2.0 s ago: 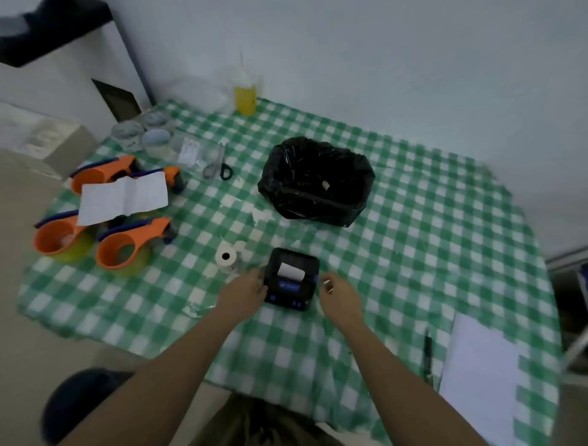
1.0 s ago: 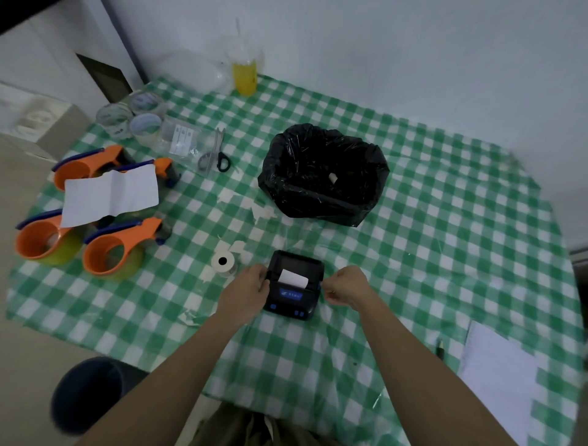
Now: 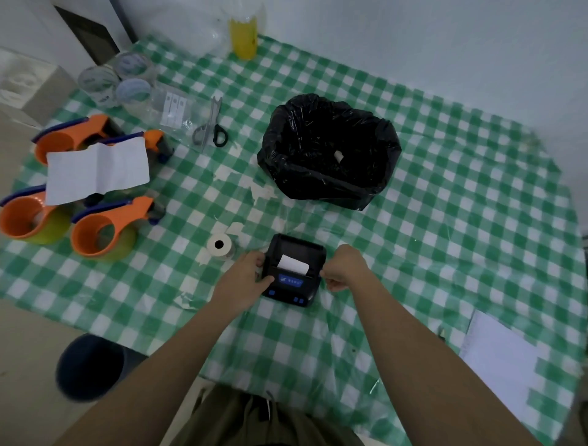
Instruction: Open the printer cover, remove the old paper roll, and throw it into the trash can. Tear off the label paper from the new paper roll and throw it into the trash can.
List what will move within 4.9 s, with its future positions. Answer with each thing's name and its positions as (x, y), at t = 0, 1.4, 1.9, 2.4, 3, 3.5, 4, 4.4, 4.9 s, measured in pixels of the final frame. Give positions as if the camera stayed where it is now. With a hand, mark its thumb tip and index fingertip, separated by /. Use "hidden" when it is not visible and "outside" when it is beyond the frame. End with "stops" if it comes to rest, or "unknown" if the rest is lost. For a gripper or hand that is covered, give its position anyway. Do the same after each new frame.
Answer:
black portable printer: (293, 270) (287, 277) (287, 277) (282, 280) (290, 281) stops
nearly used-up paper roll: (293, 265) (299, 232) (309, 141) (317, 145) stops
full white paper roll: (221, 246) hidden hidden (224, 247) (262, 230) (295, 223) (310, 215) (312, 212) (311, 219)
red-bordered label sticker: hidden hidden hidden hidden (261, 226) (289, 223) (298, 216) (301, 209) (300, 211)
left hand: (272, 275)/(266, 259) (256, 234)/(259, 226) (244, 203)/(249, 200) (231, 261)/(220, 228) (260, 238)/(262, 208) (288, 232)/(293, 189) (294, 226)/(301, 186) (295, 222)/(298, 187) (293, 231)/(295, 203)
right hand: (326, 274)/(329, 274) (310, 242)/(310, 241) (320, 164)/(319, 146) (283, 235)/(273, 228) (287, 219)/(283, 204) (305, 224)/(301, 207) (319, 214)/(320, 195) (324, 206)/(320, 197) (325, 200)/(319, 211)

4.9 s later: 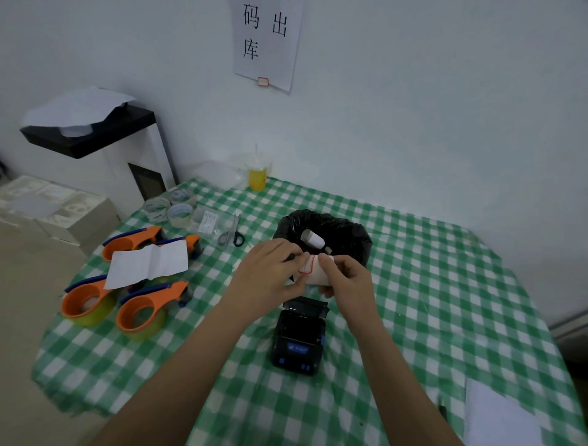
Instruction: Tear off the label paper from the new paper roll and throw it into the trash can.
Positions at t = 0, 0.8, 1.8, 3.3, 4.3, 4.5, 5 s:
full white paper roll: (313, 269) (313, 269) (312, 267) (311, 253) (298, 240) (297, 240) (294, 235)
red-bordered label sticker: (307, 265) (306, 265) (305, 264) (320, 242) (317, 231) (317, 232) (315, 225)
left hand: (303, 275)/(303, 262) (303, 251)/(308, 253) (304, 250)/(307, 254) (315, 255)/(313, 228) (304, 225)/(306, 218) (304, 223)/(306, 218) (303, 216)/(304, 211)
right hand: (321, 257)/(318, 266) (321, 259)/(319, 263) (318, 261)/(317, 261) (332, 245)/(317, 247) (332, 228)/(329, 225) (330, 228)/(332, 216) (315, 231)/(313, 228)

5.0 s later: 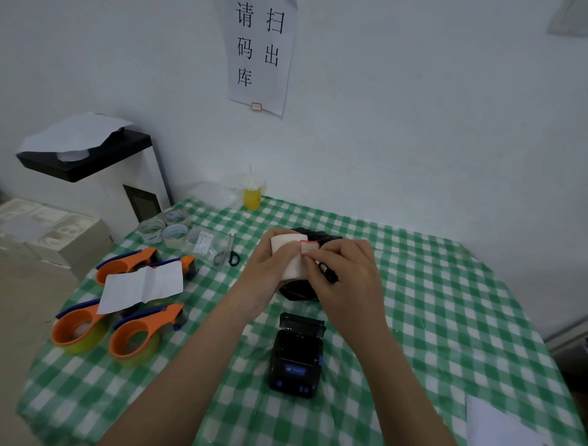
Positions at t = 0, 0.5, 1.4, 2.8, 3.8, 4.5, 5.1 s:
full white paper roll: (289, 257) (288, 256) (293, 258) (278, 267) (290, 261) stops
red-bordered label sticker: (310, 246) (307, 246) (314, 247) (322, 252) (323, 248) (324, 247) (310, 275)
left hand: (298, 238)/(299, 234) (296, 240)/(300, 234) (302, 241)/(303, 233) (282, 254)/(281, 250) (295, 251)/(295, 247) stops
right hand: (309, 253)/(308, 249) (304, 251)/(302, 246) (310, 254)/(307, 252) (323, 250)/(323, 253) (329, 250)/(323, 253) (329, 245)/(326, 245) (324, 235)/(318, 232)

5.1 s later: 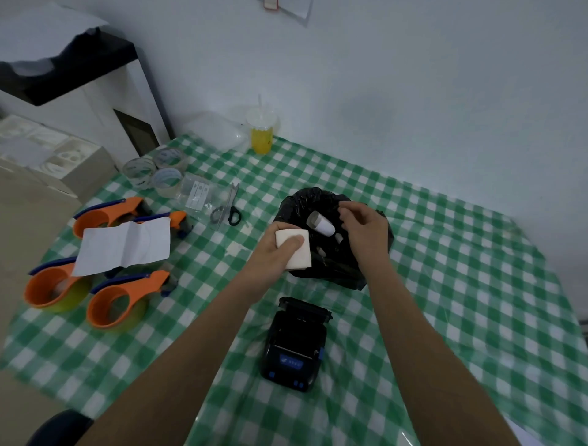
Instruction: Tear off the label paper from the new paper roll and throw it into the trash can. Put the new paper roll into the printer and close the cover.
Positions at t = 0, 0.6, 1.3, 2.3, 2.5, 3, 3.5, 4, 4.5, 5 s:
full white paper roll: (294, 249) (311, 297) (303, 330) (299, 334) (299, 334) (299, 338) (292, 343) (296, 347) stops
left hand: (301, 235)/(303, 229) (315, 287)/(319, 264) (295, 335)/(297, 308) (274, 322)/(280, 311) (270, 302)/(288, 277) (271, 326)/(293, 306) (264, 342)/(284, 322) (272, 333)/(284, 328) (280, 333)/(271, 321) (281, 333)/(271, 324)
right hand: (345, 211)/(337, 206) (315, 310)/(310, 301) (306, 346)/(314, 323) (309, 351)/(308, 346) (307, 348)/(306, 347) (307, 361)/(305, 357) (306, 354)/(306, 351) (315, 340)/(321, 349) (309, 346)/(328, 348) (310, 345)/(322, 348)

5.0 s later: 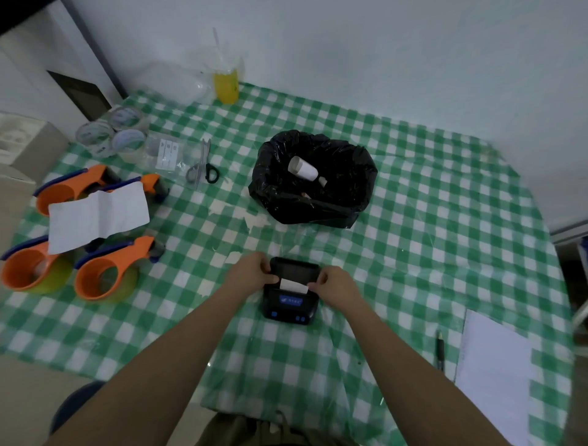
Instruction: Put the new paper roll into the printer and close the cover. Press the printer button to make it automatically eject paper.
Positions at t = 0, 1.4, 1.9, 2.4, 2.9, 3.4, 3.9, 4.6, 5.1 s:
left hand: (277, 278)/(267, 271) (273, 317)/(267, 291) stops
right hand: (308, 284)/(319, 285) (329, 322)/(325, 327) (322, 322)/(318, 326) stops

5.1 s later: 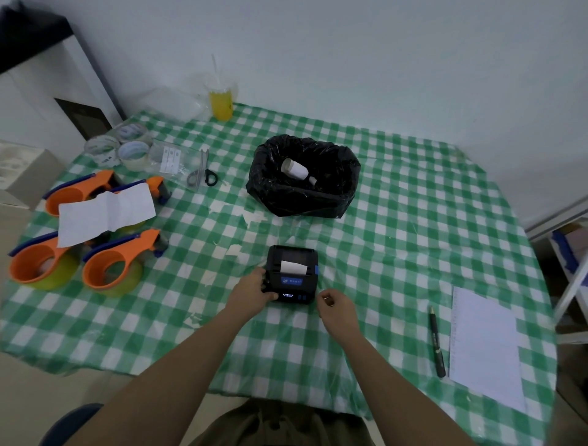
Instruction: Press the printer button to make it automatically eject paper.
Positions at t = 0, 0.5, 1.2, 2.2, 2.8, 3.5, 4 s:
left hand: (276, 298)/(268, 275) (268, 283)/(264, 270) (264, 279)/(259, 268) (267, 275)/(262, 264) (262, 270)/(262, 260) (262, 268)/(262, 259) (259, 266)/(258, 258)
right hand: (319, 297)/(315, 301) (303, 297)/(316, 270) (304, 297)/(318, 274) (310, 285)/(320, 274) (315, 281)/(318, 276) (316, 279)/(318, 274) (316, 276)/(317, 270)

